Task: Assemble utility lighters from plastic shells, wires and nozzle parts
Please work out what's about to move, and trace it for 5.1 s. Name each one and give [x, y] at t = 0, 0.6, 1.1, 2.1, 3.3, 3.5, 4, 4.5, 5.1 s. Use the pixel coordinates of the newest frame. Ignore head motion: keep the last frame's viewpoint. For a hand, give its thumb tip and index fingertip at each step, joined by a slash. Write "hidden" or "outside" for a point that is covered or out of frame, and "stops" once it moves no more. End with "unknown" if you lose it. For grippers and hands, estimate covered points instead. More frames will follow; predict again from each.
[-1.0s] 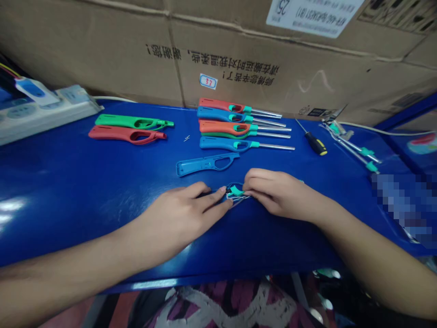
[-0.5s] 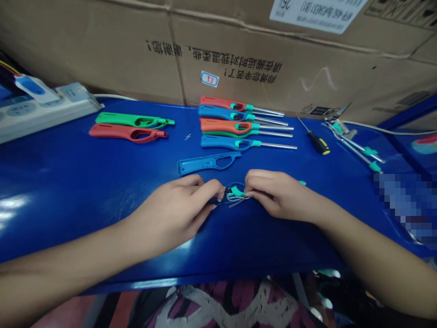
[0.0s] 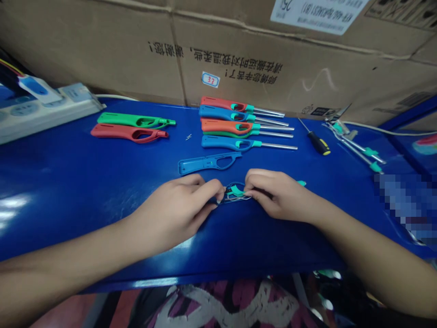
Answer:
left hand: [209, 202]/[218, 203] [211, 201]/[225, 186] [212, 200]/[226, 187] [201, 205]/[235, 188] [202, 205]/[233, 187] [211, 202]/[235, 191] [211, 204]/[237, 193] [209, 202]/[235, 189] [214, 203]/[226, 184]
right hand: [248, 192]/[252, 199] [249, 191]/[247, 201] [251, 193]/[244, 202] [245, 199]/[238, 195] [243, 200]/[235, 195] [237, 205]/[228, 194] [234, 200]/[232, 200] [243, 187]/[246, 185] [248, 197]/[238, 188]

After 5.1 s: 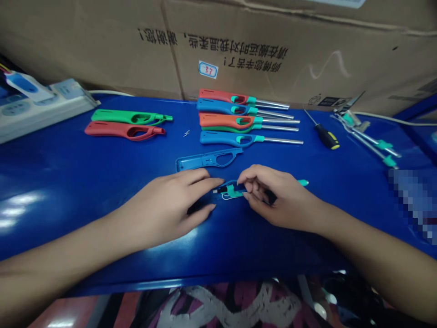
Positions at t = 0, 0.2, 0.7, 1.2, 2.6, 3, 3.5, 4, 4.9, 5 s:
open blue lighter body with teal trigger, wires and nozzle: [233, 191] [230, 189] [231, 188] [230, 188] [236, 182] [237, 180] [236, 181] [237, 184] [242, 186] [241, 187]
left hand: [214, 203]/[226, 182] [225, 200]/[227, 180] [226, 198]/[228, 174] [224, 195]/[229, 175] [217, 203]/[234, 191] [216, 206]/[233, 190] [211, 213]/[233, 190] [208, 213]/[229, 188] [203, 195]/[229, 191] [204, 199]/[231, 193]
right hand: [250, 197]/[239, 187] [246, 190]/[241, 190] [253, 191]/[246, 194] [243, 194]/[246, 195] [252, 185]/[251, 187] [253, 185]/[251, 187] [250, 190]/[252, 189] [249, 191]/[251, 191] [353, 126]/[360, 115] [347, 125]/[356, 117]

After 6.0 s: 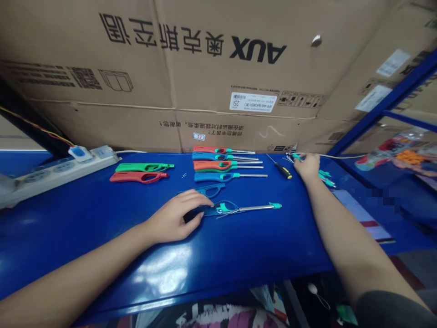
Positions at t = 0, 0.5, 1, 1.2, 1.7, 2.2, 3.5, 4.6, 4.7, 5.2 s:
small clear gas tank: hidden [307, 150] [215, 207] [203, 197] [198, 197] [200, 204] [205, 211] [205, 209] [205, 210] [206, 214]
left hand: [201, 215]/[216, 207] [202, 214]/[216, 208] [214, 212]/[219, 210] [207, 199]/[207, 207] [198, 192]/[204, 205] [205, 205]/[213, 201] [210, 213]/[217, 207] [211, 212]/[218, 203] [211, 213]/[218, 203] [213, 215]/[221, 207]
right hand: [294, 157]/[300, 153] [301, 148]/[301, 147] [214, 216]/[208, 202] [222, 208]/[220, 187] [224, 212]/[223, 215] stops

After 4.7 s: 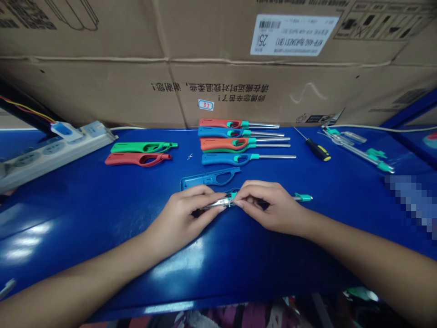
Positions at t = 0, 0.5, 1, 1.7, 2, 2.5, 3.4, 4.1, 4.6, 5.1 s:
left hand: [222, 208]/[232, 196] [225, 211]/[236, 200] [225, 209]/[234, 198] [227, 208]/[234, 198] [227, 207]/[234, 198] [228, 206]/[234, 197] [225, 210]/[231, 203] [214, 198]/[219, 195] [213, 203]/[217, 200] [209, 202]/[213, 202]
right hand: [238, 203]/[235, 207] [238, 204]/[235, 209] [238, 202]/[233, 205] [238, 200]/[237, 206] [238, 199]/[237, 204] [237, 198]/[236, 203] [236, 199]/[232, 203] [241, 204]/[229, 197] [239, 210]/[222, 198] [239, 211]/[224, 199]

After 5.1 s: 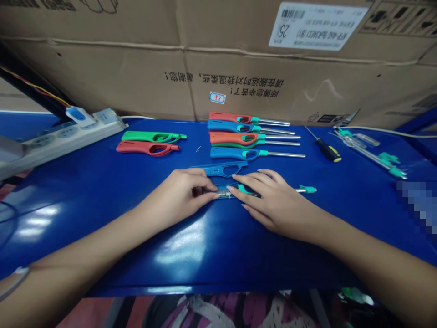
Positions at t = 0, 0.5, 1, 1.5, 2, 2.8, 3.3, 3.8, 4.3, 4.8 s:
left hand: [217, 194]/[220, 194] [217, 196]/[221, 196] [224, 205]/[240, 197] [220, 202]/[241, 196] [220, 202]/[242, 197] [221, 207]/[241, 195] [221, 208]/[240, 195] [222, 209]/[240, 197] [219, 208]/[240, 196] [220, 205]/[239, 195]
right hand: [246, 204]/[231, 192] [250, 192]/[248, 194] [253, 193]/[247, 192] [254, 191]/[250, 192] [254, 191]/[250, 194] [255, 197]/[249, 197] [254, 199]/[246, 198] [254, 200]/[247, 198] [253, 204]/[248, 200] [251, 204]/[246, 200]

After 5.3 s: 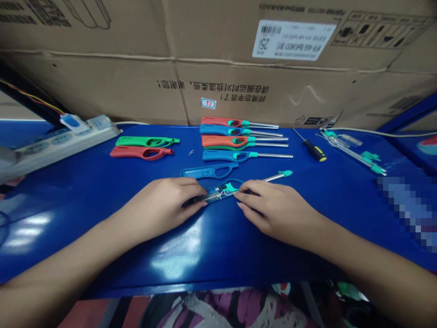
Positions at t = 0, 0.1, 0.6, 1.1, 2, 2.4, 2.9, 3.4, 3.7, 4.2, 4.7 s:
blue plastic cover shell: [210, 171] [210, 171] [210, 171] [210, 171] [210, 171] [210, 171] [209, 172] [210, 166] [220, 181] [220, 186] [202, 170]
left hand: [206, 202]/[209, 199] [206, 201]/[209, 200] [205, 201]/[209, 202] [203, 195]/[202, 189] [214, 204]/[221, 193] [217, 205]/[228, 195] [192, 184]/[195, 178] [190, 178]/[193, 171] [203, 187]/[205, 184] [206, 196]/[210, 179] [199, 181]/[204, 168]
right hand: [241, 204]/[237, 201] [241, 204]/[236, 200] [238, 206]/[230, 197] [250, 186]/[244, 182] [247, 191]/[245, 193] [245, 190]/[243, 192] [247, 188]/[247, 190] [247, 183]/[243, 180] [244, 187]/[234, 163] [237, 193]/[234, 176] [241, 195]/[238, 195]

